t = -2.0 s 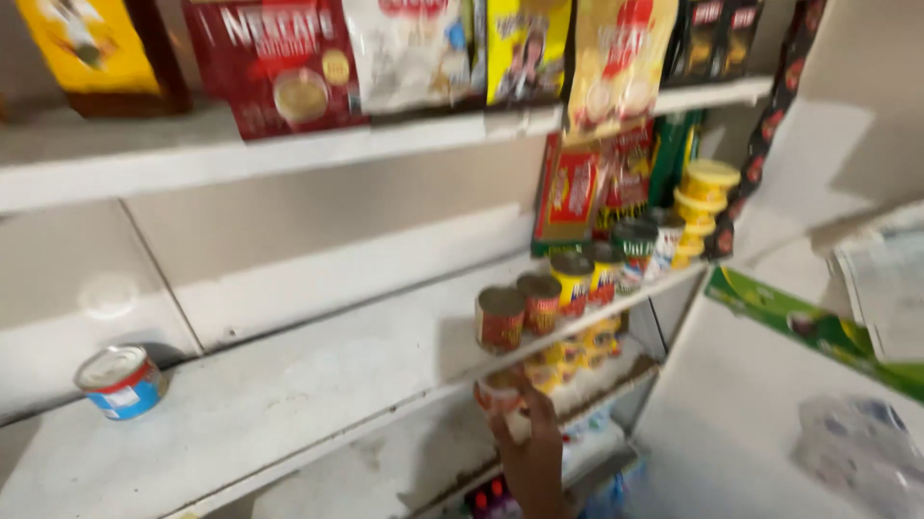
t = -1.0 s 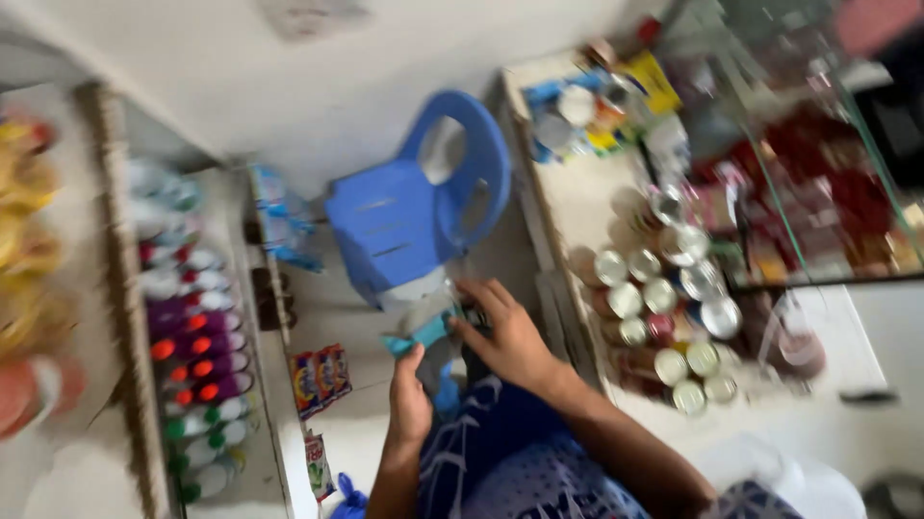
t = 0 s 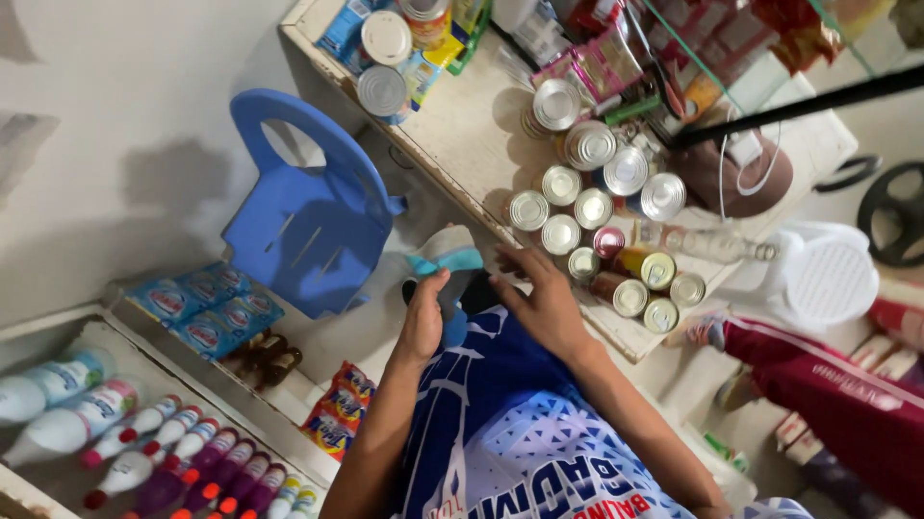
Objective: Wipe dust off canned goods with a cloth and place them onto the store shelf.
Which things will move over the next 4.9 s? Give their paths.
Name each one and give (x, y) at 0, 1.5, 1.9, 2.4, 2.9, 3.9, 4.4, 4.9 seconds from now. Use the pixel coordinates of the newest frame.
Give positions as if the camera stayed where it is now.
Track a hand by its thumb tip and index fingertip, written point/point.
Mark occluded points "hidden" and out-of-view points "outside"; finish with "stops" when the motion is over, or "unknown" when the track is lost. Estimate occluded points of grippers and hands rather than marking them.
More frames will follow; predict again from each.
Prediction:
blue and grey cloth: (449, 262) (456, 289) (445, 242) (442, 224) (441, 223) (280, 302) (37, 477) outside
tin can with orange-yellow label: (527, 212) (527, 212) (527, 212) (505, 220) (511, 220) (408, 232) (260, 288) (131, 476)
left hand: (436, 281)/(449, 271) (462, 298)/(469, 294) (444, 246)/(450, 242) (435, 215)/(441, 246) (433, 224)/(448, 230) (293, 329)/(304, 280) (12, 490)/(95, 402) outside
right hand: (491, 285)/(494, 251) (513, 283)/(522, 249) (498, 251)/(530, 221) (476, 232)/(523, 204) (478, 231)/(525, 202) (357, 232)/(357, 194) (29, 438)/(59, 345) outside

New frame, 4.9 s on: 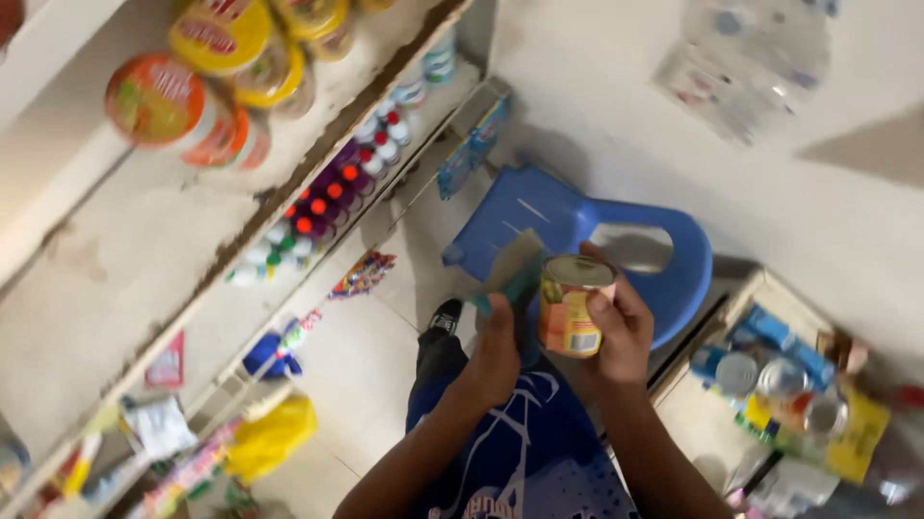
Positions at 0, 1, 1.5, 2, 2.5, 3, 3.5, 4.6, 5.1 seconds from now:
blue and grey cloth: (513, 280) (325, 467) outside outside outside outside outside outside outside
tin can with orange-yellow label: (575, 306) (366, 424) outside (319, 480) (362, 420) (389, 459) (370, 462) outside outside
left hand: (509, 308)/(527, 281) (328, 476)/(358, 407) outside/(293, 490) outside/(297, 500) (368, 514)/outside outside (457, 505)/outside outside outside
right hand: (597, 293)/(588, 250) (356, 482)/(347, 391) outside/(263, 475) (315, 501)/(290, 438) (377, 450)/(347, 393) (416, 494)/(360, 442) (401, 493)/(346, 448) outside outside

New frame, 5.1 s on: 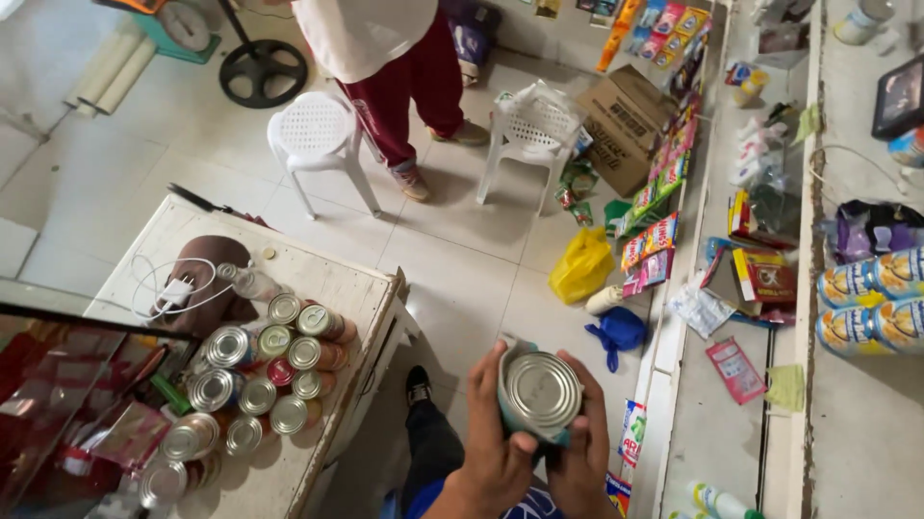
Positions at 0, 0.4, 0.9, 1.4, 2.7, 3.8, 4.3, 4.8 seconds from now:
blue and grey cloth: (510, 396) (514, 419) (519, 451) (563, 466) (675, 482) (598, 331) (624, 322) (587, 317)
tin can with orange-yellow label: (541, 391) (548, 406) (549, 423) (592, 440) (676, 460) (609, 348) (637, 351) (600, 351)
left hand: (527, 436)/(504, 345) (506, 454)/(522, 351) (494, 434)/(551, 368) (549, 457)/(604, 390) (664, 456)/(697, 418) (591, 293)/(633, 324) (619, 283)/(651, 312) (573, 293)/(625, 311)
right hand: (581, 418)/(566, 358) (538, 451)/(557, 367) (558, 468)/(580, 378) (579, 490)/(620, 409) (657, 500)/(648, 419) (595, 381)/(606, 357) (624, 386)/(624, 357) (589, 380)/(584, 351)

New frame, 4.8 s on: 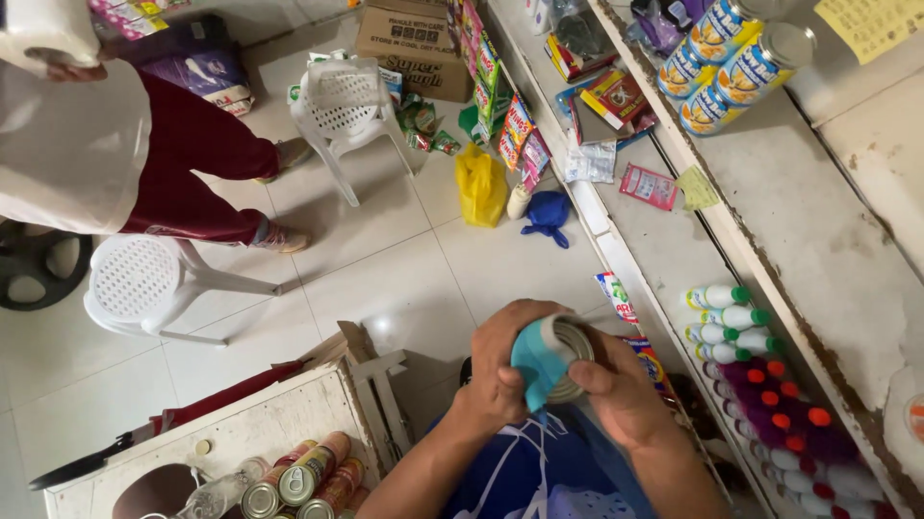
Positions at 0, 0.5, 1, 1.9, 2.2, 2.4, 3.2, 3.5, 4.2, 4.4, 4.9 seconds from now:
blue and grey cloth: (539, 360) (599, 353) (572, 380) (592, 369) (620, 392) (627, 404) (616, 369) (617, 383) (611, 355) (586, 355) (553, 372)
tin can with orange-yellow label: (569, 353) (625, 360) (596, 363) (608, 350) (644, 378) (651, 393) (635, 357) (633, 365) (632, 359) (619, 363) (591, 371)
left hand: (511, 366)/(563, 311) (590, 404)/(608, 305) (574, 421)/(604, 327) (618, 403)/(619, 316) (628, 430)/(659, 343) (614, 444)/(672, 368) (645, 401)/(641, 315) (635, 416)/(641, 316) (610, 446)/(636, 306) (618, 423)/(634, 313) (601, 412)/(591, 313)
right hand: (577, 371)/(551, 337) (647, 331)/(600, 332) (601, 395)/(575, 353) (615, 382)/(597, 333) (640, 409)/(620, 360) (649, 421)/(621, 371) (630, 391)/(618, 336) (634, 381)/(614, 346) (651, 358)/(624, 327) (635, 364)/(611, 331) (604, 387)/(585, 341)

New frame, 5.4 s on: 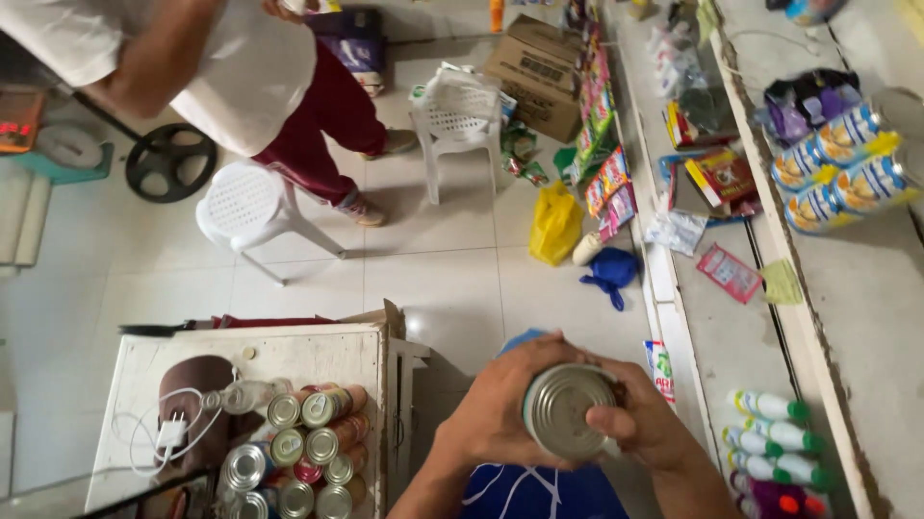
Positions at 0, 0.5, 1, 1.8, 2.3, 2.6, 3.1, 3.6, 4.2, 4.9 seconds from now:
blue and grey cloth: (525, 349) (541, 435) (589, 400) (709, 405) (693, 371) hidden hidden hidden hidden hidden
tin can with orange-yellow label: (570, 411) (576, 418) (643, 422) (734, 418) (720, 408) (707, 390) (731, 354) (741, 378) (737, 372) (749, 393)
left hand: (579, 455)/(575, 358) (602, 462)/(571, 383) (691, 476)/(652, 388) (744, 468)/(788, 384) (712, 439)/(775, 373) (707, 430)/(764, 354) (751, 408)/(780, 319) (762, 434)/(796, 353) (748, 433)/(787, 341) (738, 428)/(826, 359)
right hand: (594, 416)/(561, 374) (596, 423)/(561, 389) (650, 442)/(619, 388) (736, 445)/(714, 424) (709, 432)/(699, 403) (703, 418)/(703, 382) (724, 385)/(733, 363) (734, 396)/(758, 371) (726, 394)/(755, 362) (736, 410)/(745, 378)

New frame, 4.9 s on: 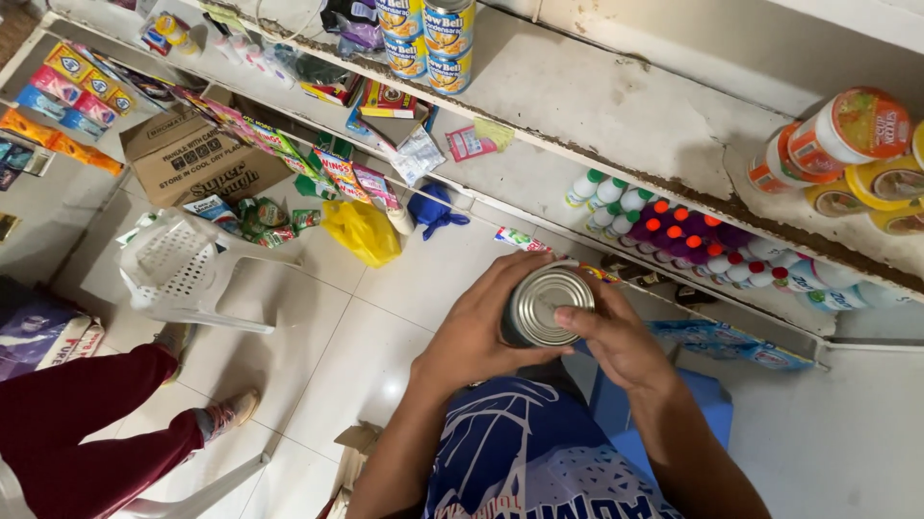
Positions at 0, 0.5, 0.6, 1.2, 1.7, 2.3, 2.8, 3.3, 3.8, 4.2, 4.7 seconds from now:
tin can with orange-yellow label: (550, 307) (538, 326) (536, 320) (542, 311) (547, 336) (558, 338) (551, 336) (547, 319) (542, 306) (547, 343) (569, 343)
left hand: (566, 352)/(549, 258) (562, 365)/(550, 280) (563, 360)/(546, 275) (575, 345)/(545, 255) (578, 374)/(561, 287) (592, 369)/(577, 287) (585, 372)/(570, 291) (589, 360)/(565, 276) (585, 345)/(556, 266) (550, 396)/(578, 312) (584, 397)/(590, 294)
right hand: (560, 313)/(544, 280) (544, 334)/(531, 298) (543, 326)/(529, 294) (551, 317)/(533, 294) (553, 345)/(539, 303) (566, 344)/(559, 296) (563, 342)/(553, 301) (559, 334)/(548, 293) (558, 331)/(547, 291) (558, 365)/(550, 336) (588, 361)/(567, 307)

